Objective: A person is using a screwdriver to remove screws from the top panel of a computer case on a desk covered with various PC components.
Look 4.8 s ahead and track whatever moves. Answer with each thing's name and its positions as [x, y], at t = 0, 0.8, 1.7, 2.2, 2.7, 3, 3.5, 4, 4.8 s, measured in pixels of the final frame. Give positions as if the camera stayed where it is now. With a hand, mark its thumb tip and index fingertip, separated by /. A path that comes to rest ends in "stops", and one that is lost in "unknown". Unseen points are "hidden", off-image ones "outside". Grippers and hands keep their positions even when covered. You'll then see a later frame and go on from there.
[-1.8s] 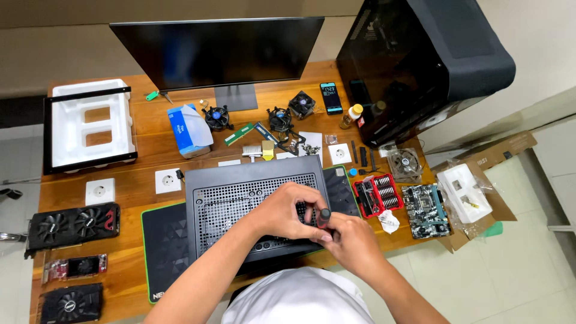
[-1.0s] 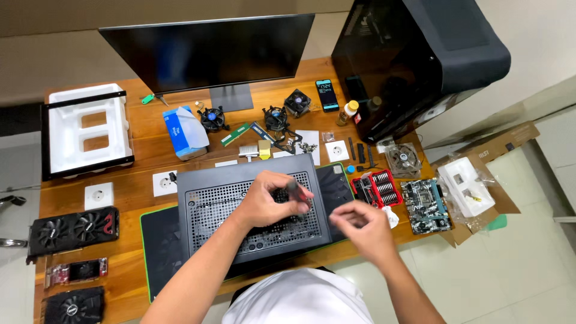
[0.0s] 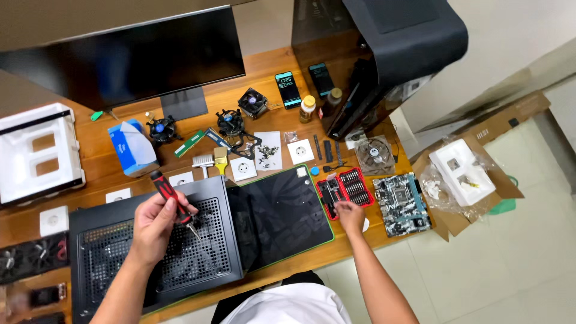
red and black screwdriver: [175, 202] [176, 204] [117, 211] [89, 221] [105, 216] [107, 218] [117, 226] [124, 229] [122, 228]
left hand: [170, 198]/[185, 201] [176, 198]/[191, 203] [117, 214]/[139, 215] [111, 224]/[119, 221] [123, 225]/[131, 220] [124, 227]/[130, 221] [129, 230]/[141, 219] [136, 229]/[141, 217] [137, 228]/[131, 219]
right hand: [335, 207]/[335, 204] [341, 188]/[340, 189] [242, 214]/[242, 209] [88, 230]/[76, 220] [85, 231]/[73, 211] [89, 233]/[77, 216] [93, 240]/[86, 230] [96, 244]/[90, 235] [117, 232]/[115, 228]

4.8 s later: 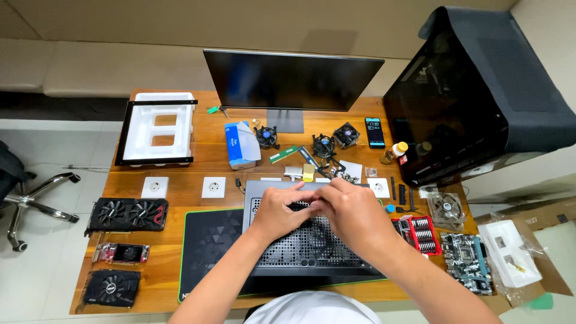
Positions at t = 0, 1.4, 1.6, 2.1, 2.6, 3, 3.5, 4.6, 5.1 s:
left hand: [319, 206]/[319, 197] [319, 210]/[320, 200] [320, 208]/[328, 205] [322, 213]/[320, 199] [320, 214]/[315, 203] [319, 212]/[315, 202] [322, 210]/[317, 202] [320, 211]/[312, 200] [319, 207]/[306, 198]
right hand: [320, 203]/[318, 200] [328, 210]/[326, 211] [334, 207]/[325, 212] [334, 210]/[331, 213] [316, 214]/[315, 211] [319, 214]/[307, 212] [326, 207]/[316, 210] [333, 198]/[315, 181] [316, 212]/[318, 212]

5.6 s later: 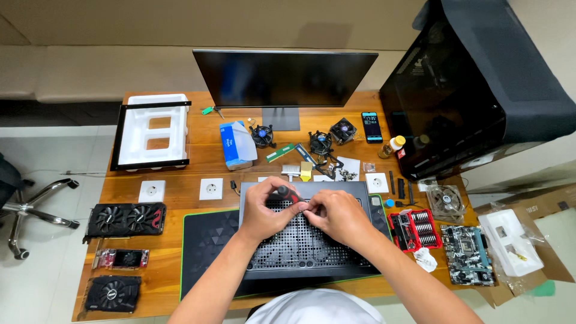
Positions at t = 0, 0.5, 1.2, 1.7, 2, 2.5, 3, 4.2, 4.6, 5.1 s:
red and black screwdriver: [290, 195] [290, 182] [285, 181] [275, 176] [273, 174] [283, 177] [300, 184] [316, 242] [323, 254] [321, 268]
left hand: [308, 202]/[293, 196] [299, 190]/[297, 174] [291, 188]/[289, 173] [281, 185]/[279, 169] [279, 181]/[276, 166] [289, 185]/[284, 166] [308, 194]/[307, 174] [310, 251]/[316, 249] [314, 259]/[317, 256] [317, 262]/[320, 258]
right hand: [309, 214]/[311, 213] [319, 218]/[314, 206] [404, 236]/[404, 231] [406, 240]/[407, 239] [405, 225]/[406, 224] [400, 244]/[403, 241] [403, 218]/[407, 211] [317, 249]/[318, 236] [319, 261]/[313, 250] [324, 271]/[313, 274]

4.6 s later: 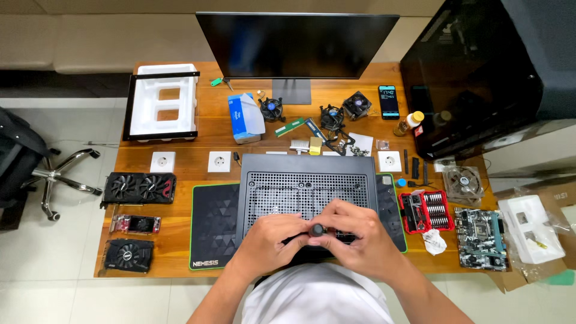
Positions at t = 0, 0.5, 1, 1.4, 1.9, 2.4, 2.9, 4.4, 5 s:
red and black screwdriver: [318, 230] [315, 245] [318, 233] [319, 233] [315, 239] [317, 243] [322, 230] hidden hidden
left hand: [310, 235]/[313, 232] [312, 239]/[316, 235] [321, 240]/[317, 227] [312, 234]/[313, 224] [313, 237]/[321, 227] [323, 247]/[326, 229] [319, 238]/[318, 222] [334, 249]/[330, 229] [335, 250]/[330, 249]
right hand: [312, 237]/[306, 226] [316, 247]/[304, 250] [315, 240]/[305, 234] [313, 249]/[309, 234] [318, 245]/[304, 243] [320, 247]/[307, 248] [312, 244]/[312, 236] [333, 241]/[322, 246] [313, 251]/[310, 251]

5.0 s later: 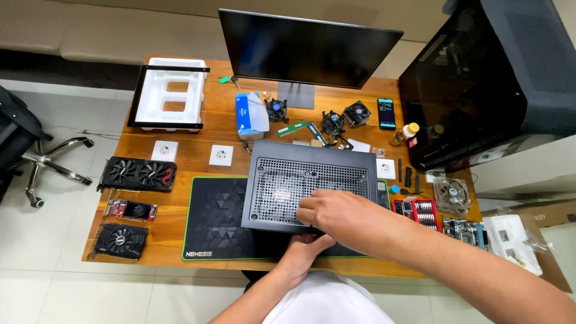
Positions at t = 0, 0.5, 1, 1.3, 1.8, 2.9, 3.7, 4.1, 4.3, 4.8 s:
left hand: [336, 237]/[331, 237] [333, 237]/[331, 225] [333, 237]/[327, 233] [334, 237]/[329, 225] [336, 237]/[335, 228] [334, 237]/[334, 225] [333, 237]/[332, 221] [334, 237]/[332, 223] [333, 238]/[334, 226] [334, 237]/[330, 220]
right hand: [319, 231]/[317, 230] [332, 223]/[325, 220] [310, 223]/[328, 221] [333, 225]/[320, 224] [341, 229]/[325, 218] [337, 225]/[329, 218] [334, 220]/[330, 215] [336, 223]/[332, 222] [334, 224]/[330, 222] [339, 218]/[331, 213]

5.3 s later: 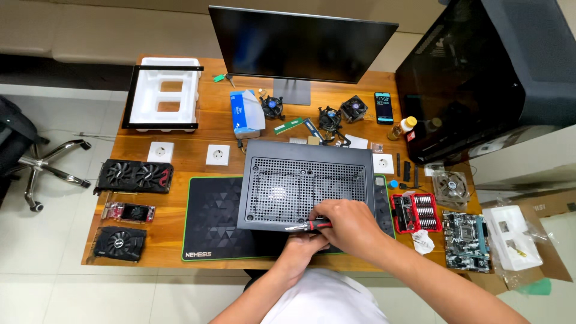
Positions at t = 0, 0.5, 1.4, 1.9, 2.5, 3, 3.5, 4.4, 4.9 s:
red and black screwdriver: [311, 226] [303, 224] [431, 206] [431, 217] [423, 200] [391, 212] [366, 203] hidden hidden
left hand: [331, 237]/[328, 232] [331, 241]/[328, 232] [316, 235]/[313, 232] [303, 237]/[305, 236] [301, 238]/[312, 238] [305, 237]/[316, 234] [312, 239]/[316, 238] [329, 234]/[326, 225] [328, 238]/[326, 239]
right hand: [323, 226]/[316, 223] [314, 231]/[313, 222] [413, 209]/[412, 210] [420, 213]/[419, 216] [414, 201]/[412, 200] [389, 216]/[386, 214] [363, 207]/[364, 205] [366, 219]/[369, 219] [348, 250]/[341, 241]

